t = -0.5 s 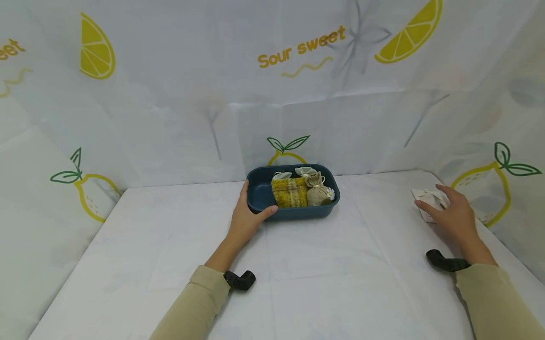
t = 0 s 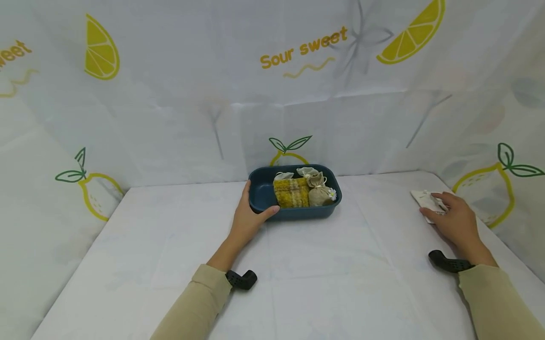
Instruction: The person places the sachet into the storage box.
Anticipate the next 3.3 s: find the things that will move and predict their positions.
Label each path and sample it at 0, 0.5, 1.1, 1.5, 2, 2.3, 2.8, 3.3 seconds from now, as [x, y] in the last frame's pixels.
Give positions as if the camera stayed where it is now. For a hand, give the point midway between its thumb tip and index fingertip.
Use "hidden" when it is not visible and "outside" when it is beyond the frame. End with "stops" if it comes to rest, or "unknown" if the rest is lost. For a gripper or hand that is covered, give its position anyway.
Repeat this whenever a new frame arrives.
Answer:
white sachet packet: [427, 203] [426, 208] [423, 206] [401, 194] [342, 178] [299, 177] [264, 188] [264, 194]
right hand: [437, 202] [435, 204] [431, 202] [409, 190] [350, 174] [306, 173] [268, 185] [269, 190]

